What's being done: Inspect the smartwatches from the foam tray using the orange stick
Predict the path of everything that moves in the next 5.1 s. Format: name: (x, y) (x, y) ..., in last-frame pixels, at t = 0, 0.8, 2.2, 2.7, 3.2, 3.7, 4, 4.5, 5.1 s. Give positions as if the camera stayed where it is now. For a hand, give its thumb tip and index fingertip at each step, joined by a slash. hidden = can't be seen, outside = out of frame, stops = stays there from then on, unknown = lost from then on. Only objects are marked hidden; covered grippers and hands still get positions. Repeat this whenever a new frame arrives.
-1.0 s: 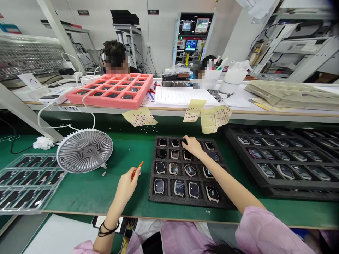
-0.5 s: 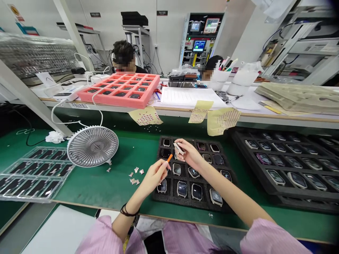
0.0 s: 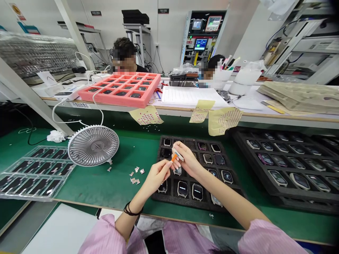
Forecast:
orange stick: (173, 159) (161, 155) (162, 166) (177, 164) (176, 162) (177, 164) (176, 164) (170, 161) (137, 169)
silver smartwatch: (178, 154) (171, 155) hidden (192, 144) stops
purple smartwatch: (202, 146) (202, 146) (192, 146) (184, 160) (185, 159) (187, 161) (187, 162) (182, 161) (201, 145)
left hand: (173, 161)/(173, 171) (169, 156)/(164, 166) (161, 169)/(164, 174) (175, 166)/(176, 176) (175, 165)/(176, 176) (175, 166)/(176, 177) (175, 166)/(176, 177) (175, 163)/(173, 173) (145, 169)/(140, 177)
right hand: (173, 146)/(175, 149) (168, 148)/(167, 148) (189, 146)/(186, 142) (176, 151)/(178, 155) (176, 150)/(179, 155) (176, 151)/(177, 156) (175, 152)/(177, 154) (173, 152)/(175, 155) (197, 139)/(199, 142)

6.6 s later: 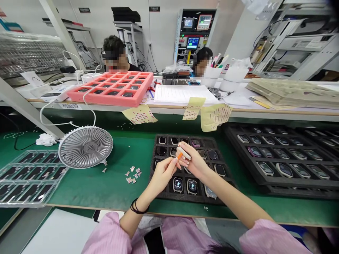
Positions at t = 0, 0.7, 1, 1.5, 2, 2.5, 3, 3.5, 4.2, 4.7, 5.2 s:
orange stick: (179, 157) (172, 161) (162, 164) (129, 173) (135, 172) (131, 175) (137, 173) (140, 171) (174, 166) (178, 166) (178, 167)
silver smartwatch: (184, 153) (178, 156) (174, 157) (204, 140) hidden hidden hidden (208, 143) stops
purple smartwatch: (212, 155) (212, 155) (212, 155) hidden hidden hidden hidden (213, 154) (187, 160) (183, 163) (182, 166)
left hand: (178, 158)/(178, 170) (172, 162)/(171, 172) (170, 162)/(165, 172) (135, 172)/(131, 178) (139, 171)/(138, 177) (136, 174)/(135, 180) (141, 173)/(141, 178) (142, 173)/(143, 177) (174, 169)/(176, 176) (178, 169)/(179, 179) (177, 168)/(177, 179)
right hand: (179, 144)/(181, 150) (171, 150)/(174, 158) (169, 153)/(170, 155) (200, 136)/(201, 138) (190, 146)/(187, 139) (199, 141)/(197, 135) (195, 144)/(191, 138) (210, 152)/(210, 147) (184, 153)/(183, 156) (178, 155)/(179, 159) (177, 157)/(177, 158)

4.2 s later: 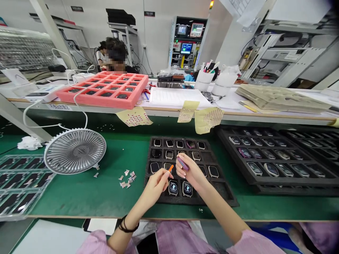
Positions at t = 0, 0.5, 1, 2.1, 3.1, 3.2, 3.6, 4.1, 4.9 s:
orange stick: (170, 169) (174, 169) (174, 170) (130, 175) (153, 193) (153, 192) (173, 185) (176, 186) (176, 185)
purple smartwatch: (183, 163) (179, 166) (178, 169) hidden (207, 157) stops
silver smartwatch: (196, 156) (196, 156) (196, 156) (194, 155) (194, 189) (194, 189) (185, 185) (181, 183) (181, 183)
left hand: (170, 173)/(171, 179) (173, 172)/(175, 182) (173, 171)/(173, 183) (135, 174)/(133, 176) (150, 192)/(148, 198) (152, 191)/(153, 195) (173, 189)/(175, 202) (175, 188)/(178, 199) (175, 187)/(178, 197)
right hand: (179, 156)/(179, 159) (174, 158)/(174, 162) (172, 160)/(173, 161) (192, 154)/(192, 153) (195, 190)/(189, 185) (193, 187)/(189, 182) (182, 176)/(180, 177) (178, 172)/(178, 177) (178, 172)/(178, 176)

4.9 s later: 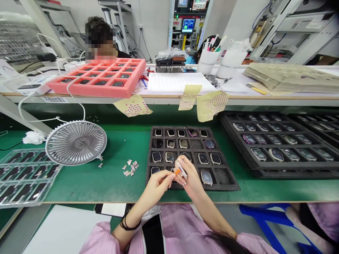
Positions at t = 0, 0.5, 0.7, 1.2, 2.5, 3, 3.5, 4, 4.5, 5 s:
orange stick: (177, 172) (176, 172) (174, 170) (143, 167) (171, 160) (169, 160) (169, 162) (162, 165) (131, 164) (132, 166)
silver smartwatch: (181, 170) (180, 170) (179, 169) (192, 150) (197, 144) stops
silver smartwatch: (183, 144) (183, 144) (183, 144) (183, 144) (173, 154) (174, 157) (173, 159) (170, 162) (182, 140) (183, 142)
left hand: (176, 174)/(179, 183) (176, 173)/(175, 186) (174, 171)/(174, 180) (150, 165)/(148, 174) (167, 163)/(171, 172) (168, 162)/(170, 173) (167, 164)/(169, 176) (169, 163)/(168, 173) (135, 164)/(135, 170) (136, 165)/(137, 168)
right hand: (178, 159)/(179, 164) (176, 160)/(175, 167) (175, 159)/(176, 166) (189, 145)/(188, 146) (169, 146)/(169, 148) (168, 148)/(167, 152) (167, 150)/(164, 153) (164, 154)/(162, 154) (181, 138)/(180, 138) (169, 148)/(165, 149)

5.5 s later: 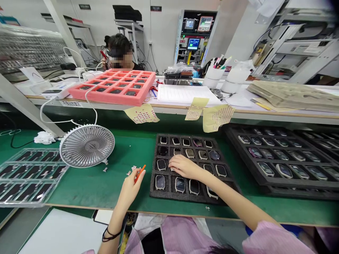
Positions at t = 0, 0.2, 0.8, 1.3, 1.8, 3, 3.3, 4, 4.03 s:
orange stick: (140, 172) (142, 172) (152, 171) (184, 170) (184, 171) (134, 171) (133, 174) (157, 171) (162, 171)
silver smartwatch: (209, 169) (209, 169) (209, 169) (209, 169) (209, 169) (209, 169) (208, 167) (202, 164) (201, 165)
left hand: (145, 172)/(144, 173) (146, 172)/(145, 173) (155, 171)/(157, 172) (183, 173)/(183, 183) (182, 174)/(184, 184) (141, 169)/(135, 179) (138, 174)/(133, 183) (158, 174)/(158, 182) (162, 174)/(163, 183)
right hand: (172, 166)/(169, 167) (175, 168)/(171, 169) (186, 166)/(184, 163) (186, 161)/(185, 162) (187, 159)/(187, 163) (190, 161)/(189, 161) (207, 164)/(204, 161) (199, 163)/(198, 161) (198, 162)/(197, 161)

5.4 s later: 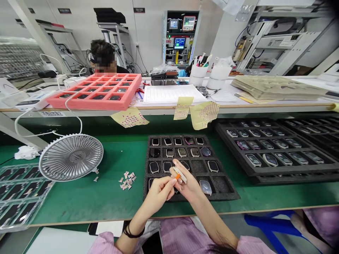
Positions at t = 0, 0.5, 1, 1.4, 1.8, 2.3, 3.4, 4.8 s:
orange stick: (177, 177) (161, 176) (121, 183) (120, 183) (173, 177) (175, 175) (169, 177) (154, 184)
silver smartwatch: (180, 174) (184, 166) (198, 165) stops
silver smartwatch: (213, 166) (213, 166) (212, 164) (211, 163) (187, 168) (179, 171) (177, 175) (211, 166)
left hand: (176, 178)/(178, 192) (168, 174)/(164, 185) (128, 181)/(124, 192) (127, 180)/(124, 186) (170, 178)/(174, 183) (173, 178)/(176, 189) (177, 177)/(175, 188) (156, 183)/(160, 187)
right hand: (175, 163)/(175, 165) (182, 160)/(184, 162) (201, 161)/(199, 160) (208, 162)/(209, 160) (187, 161)/(187, 161) (175, 162)/(177, 165) (172, 165)/(172, 166) (198, 179)/(198, 175)

